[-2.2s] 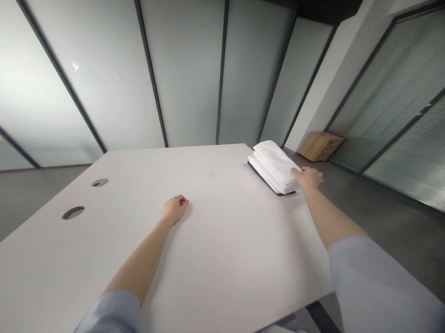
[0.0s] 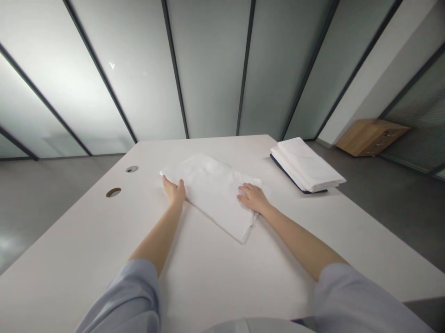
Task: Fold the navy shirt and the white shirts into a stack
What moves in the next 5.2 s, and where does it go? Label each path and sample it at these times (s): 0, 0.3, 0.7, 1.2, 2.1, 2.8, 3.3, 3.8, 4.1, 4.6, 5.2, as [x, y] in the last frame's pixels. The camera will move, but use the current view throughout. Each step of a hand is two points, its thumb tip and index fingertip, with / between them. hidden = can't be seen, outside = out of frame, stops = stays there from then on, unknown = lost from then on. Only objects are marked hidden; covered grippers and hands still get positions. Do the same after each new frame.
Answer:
white shirt: [214, 192] [217, 192] [218, 193] [221, 194] [231, 189] [210, 198] [172, 166] [125, 191] [106, 205] stops
right hand: [239, 196]/[238, 189] [246, 191]/[247, 184] [260, 187]/[259, 179] [220, 220]/[214, 221] [259, 181]/[266, 181] [213, 189]/[211, 196] [259, 181]/[258, 185] [256, 183]/[255, 187] [256, 183]/[255, 188] [255, 184]/[255, 189] [298, 165]/[295, 162]

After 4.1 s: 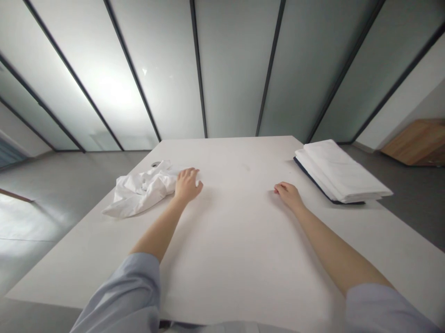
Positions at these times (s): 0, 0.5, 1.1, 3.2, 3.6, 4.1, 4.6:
white shirt: [343, 169] [343, 169] [343, 169] [229, 184] [240, 193] [241, 192] [241, 200]
left hand: [198, 182]/[197, 171] [191, 177]/[187, 173] [210, 186]/[201, 179] [205, 176]/[198, 172] [227, 194]/[221, 184] [227, 195]/[220, 180] [229, 199]/[234, 193]
right hand: [276, 186]/[274, 191] [274, 187]/[274, 193] [327, 170]/[325, 166] [253, 194]/[253, 189] [270, 186]/[273, 183] [268, 184]/[266, 182] [250, 188]/[246, 192]

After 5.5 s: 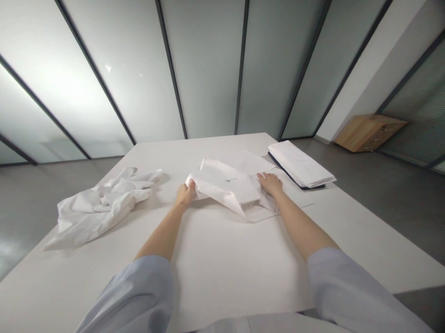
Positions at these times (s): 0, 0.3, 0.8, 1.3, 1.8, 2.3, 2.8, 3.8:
white shirt: [233, 187] [229, 195] [228, 202] [186, 165] [123, 196] [115, 200] stops
white shirt: [301, 164] [301, 164] [301, 164] [301, 164] [301, 164] [301, 164] [301, 164] [278, 167]
right hand: [259, 175]/[261, 175] [236, 187]/[231, 183] [239, 180]/[234, 184] [263, 175]/[261, 178] [258, 177]/[257, 179] [257, 177]/[256, 181] [277, 166]/[273, 167] [266, 176]/[266, 172]

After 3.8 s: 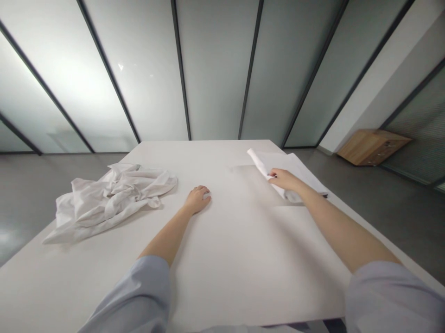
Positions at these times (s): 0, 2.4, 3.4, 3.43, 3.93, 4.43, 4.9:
white shirt: [282, 174] [234, 184] [219, 183] [219, 184] [224, 188] [224, 189] [227, 196]
left hand: [209, 198]/[210, 193] [257, 215]/[253, 211] [187, 184]/[174, 175] [191, 184]/[180, 176] [214, 194]/[206, 184] [216, 194]/[214, 176] [219, 193]/[221, 192]
right hand: [269, 182]/[269, 179] [235, 199]/[232, 192] [239, 193]/[240, 192] [241, 193]/[242, 192] [260, 186]/[261, 185] [235, 199]/[231, 200] [241, 193]/[232, 188]

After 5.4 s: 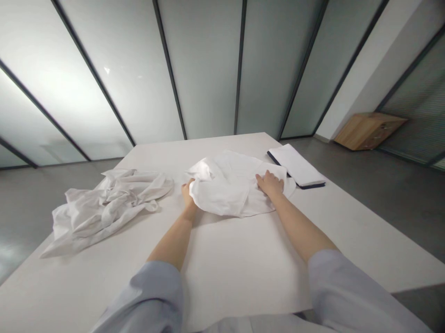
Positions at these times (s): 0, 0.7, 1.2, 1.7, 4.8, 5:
white shirt: [235, 185] [231, 203] [216, 178] [109, 195] [116, 196] [112, 203]
left hand: [200, 186]/[201, 184] [225, 206]/[228, 187] [202, 175]/[201, 168] [130, 184]/[118, 176] [124, 175]/[121, 175] [141, 172]/[142, 171]
right hand: [257, 176]/[265, 175] [233, 184]/[232, 194] unknown

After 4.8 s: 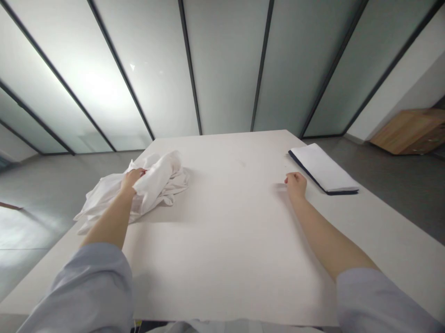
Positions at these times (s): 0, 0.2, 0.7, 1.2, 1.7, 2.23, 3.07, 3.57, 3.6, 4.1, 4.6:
white shirt: [323, 167] [323, 167] [323, 167] [320, 166] [269, 169] [243, 180] [237, 178] [231, 186] [233, 188] [242, 192] [244, 193]
left hand: [146, 167]/[144, 166] [162, 165]/[162, 163] [196, 185]/[198, 176] [232, 194]/[230, 187] [233, 195]/[228, 180] [235, 199]/[236, 180] [233, 190]/[235, 191] unknown
right hand: [288, 177]/[287, 179] [288, 177]/[287, 179] [288, 176]/[287, 178] [336, 180]/[346, 178] [261, 184]/[257, 179] [264, 179]/[264, 178] [262, 179]/[256, 183] [252, 189]/[250, 183] [251, 190]/[250, 183] [265, 184]/[267, 183] [238, 198]/[237, 203]

